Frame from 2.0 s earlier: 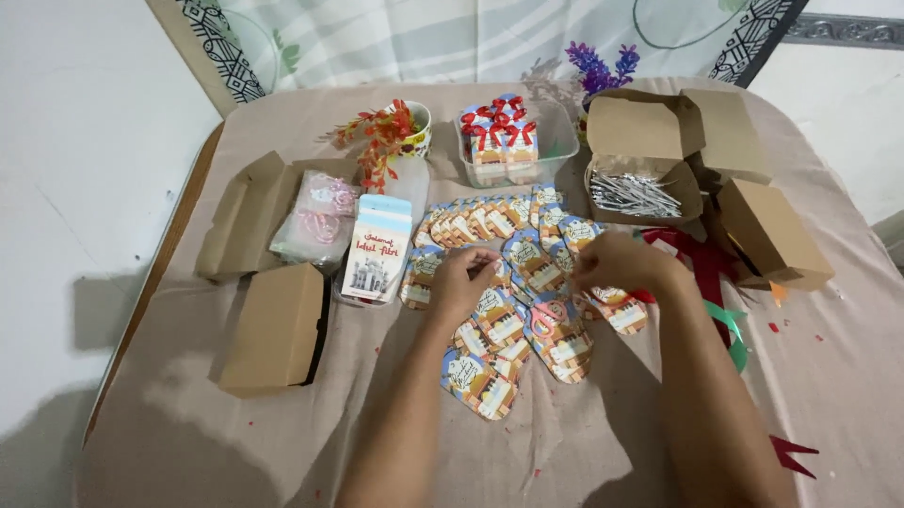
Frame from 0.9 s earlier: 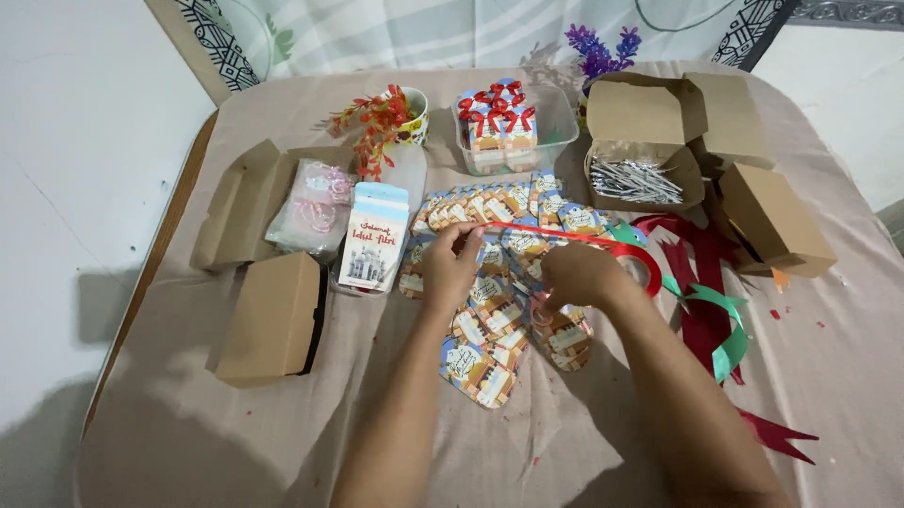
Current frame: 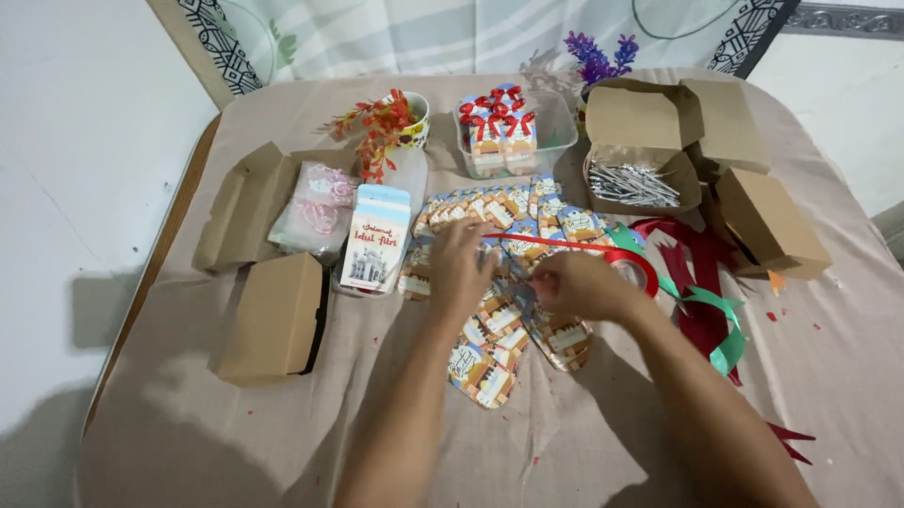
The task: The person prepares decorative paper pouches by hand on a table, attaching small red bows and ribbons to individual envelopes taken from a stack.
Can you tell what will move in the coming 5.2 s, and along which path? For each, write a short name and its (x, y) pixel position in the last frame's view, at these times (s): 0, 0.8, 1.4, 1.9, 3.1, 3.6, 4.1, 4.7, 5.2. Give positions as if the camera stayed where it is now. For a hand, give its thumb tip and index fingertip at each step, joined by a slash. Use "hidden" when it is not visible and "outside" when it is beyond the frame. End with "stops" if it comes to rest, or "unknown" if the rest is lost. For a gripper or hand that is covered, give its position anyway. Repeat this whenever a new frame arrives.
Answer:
small pink-handled scissors: (537, 286) (565, 222) (548, 243) (551, 245) (567, 288) stops
roll of red ribbon: (630, 272) (615, 283) (633, 276) (612, 288) (623, 273) stops
left hand: (492, 249)/(492, 227) (540, 285)/(540, 262) (539, 285)/(536, 263) (528, 260)/(524, 248) (536, 262)/(534, 260) (535, 260)/(538, 263) (539, 263)/(542, 266) (541, 266)/(544, 265) (545, 272)/(558, 248)
right hand: (547, 301)/(536, 283) (550, 231)/(556, 214) (551, 242)/(543, 226) (549, 252)/(539, 235) (558, 289)/(553, 297) (559, 276)/(554, 285) (559, 278)/(556, 287) (559, 284)/(555, 286) (560, 286)/(557, 288)

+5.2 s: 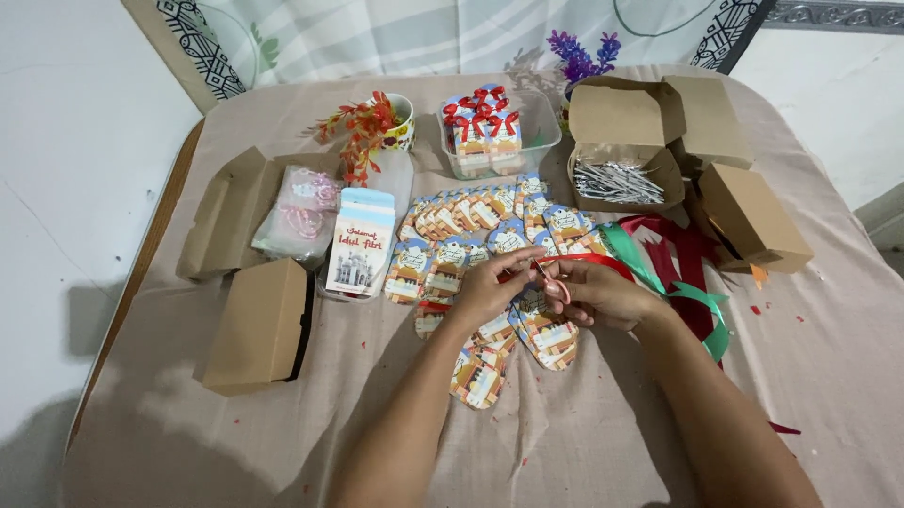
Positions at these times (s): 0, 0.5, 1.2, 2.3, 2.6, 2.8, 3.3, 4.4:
roll of red ribbon: (605, 270) (604, 269) (603, 269) (599, 267) (599, 267) (597, 272) (587, 286) (587, 286)
short strip of red ribbon: hidden hidden hidden (442, 297) (442, 296) (440, 295) (472, 257) (519, 227)
left hand: (531, 271)/(542, 247) (531, 269)/(536, 261) (526, 268)/(535, 259) (527, 269)/(532, 263) (526, 270)/(531, 262) (521, 261)/(525, 248) (488, 239)/(496, 228) (504, 247)/(500, 237)
right hand: (545, 285)/(543, 287) (550, 286)/(546, 283) (551, 286)/(549, 291) (553, 284)/(551, 291) (550, 285)/(549, 290) (558, 273)/(554, 275) (568, 285)/(573, 265) (556, 206)/(547, 206)

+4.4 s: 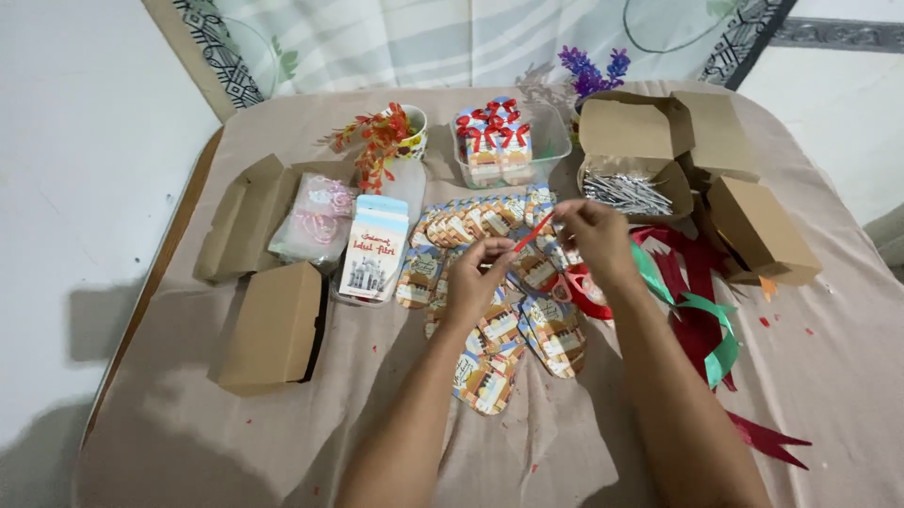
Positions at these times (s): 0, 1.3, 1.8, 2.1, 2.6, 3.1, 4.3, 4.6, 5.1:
short strip of red ribbon: (530, 236) (491, 219) (488, 220) (492, 236) (481, 226) (492, 220) (504, 224) (488, 225) (487, 226)
left hand: (514, 255)/(510, 245) (484, 243)/(486, 232) (480, 239)/(484, 239) (491, 236)/(493, 237) (488, 241)/(485, 229) (492, 246)/(487, 234) (498, 246)/(493, 236) (488, 244)/(481, 239) (490, 245)/(485, 238)
right hand: (567, 216)/(557, 216) (498, 250)/(496, 244) (511, 242)/(503, 235) (505, 246)/(500, 243) (493, 249)/(494, 241) (503, 242)/(501, 238) (503, 251)/(501, 246) (501, 252)/(492, 244) (494, 247)/(499, 238)

